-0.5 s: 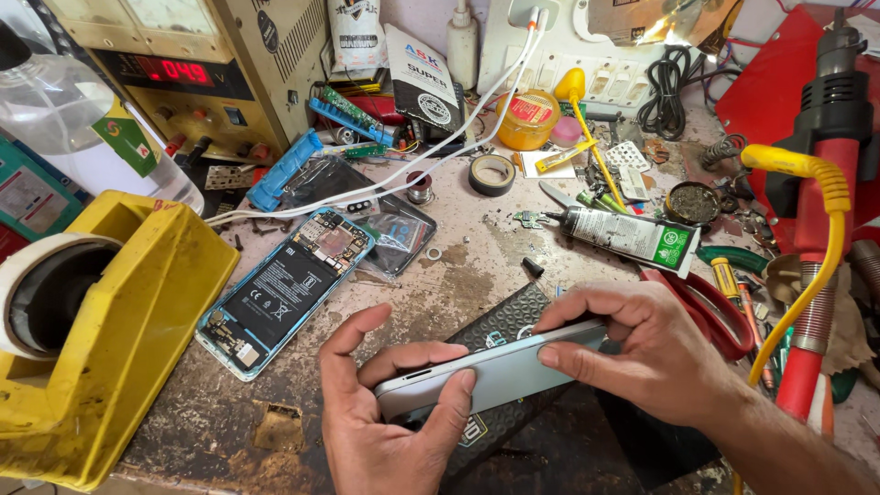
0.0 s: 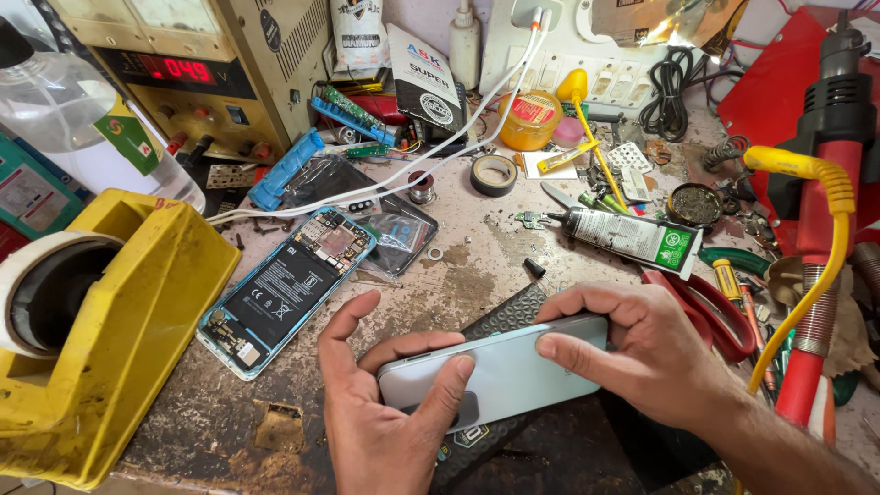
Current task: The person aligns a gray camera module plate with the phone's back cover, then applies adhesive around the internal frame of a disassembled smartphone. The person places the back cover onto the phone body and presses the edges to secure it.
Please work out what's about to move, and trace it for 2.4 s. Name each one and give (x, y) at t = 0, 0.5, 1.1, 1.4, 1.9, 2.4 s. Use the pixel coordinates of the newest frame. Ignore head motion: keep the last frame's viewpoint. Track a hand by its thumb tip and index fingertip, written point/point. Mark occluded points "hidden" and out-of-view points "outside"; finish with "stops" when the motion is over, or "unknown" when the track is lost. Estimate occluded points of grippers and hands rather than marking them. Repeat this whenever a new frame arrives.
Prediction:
light blue iQOO smartphone: (495, 374) (493, 375) (479, 366) (479, 367) (482, 370) (507, 340)
left hand: (467, 360)/(374, 294) (454, 356)/(370, 296) (440, 368)/(350, 300) (440, 378)/(348, 307) (437, 363)/(354, 300) (414, 356)/(353, 301)
right hand: (548, 351)/(540, 337) (551, 344)/(538, 321) (575, 323)/(548, 305) (578, 327)/(551, 309) (578, 324)/(549, 306) (593, 279)/(568, 270)

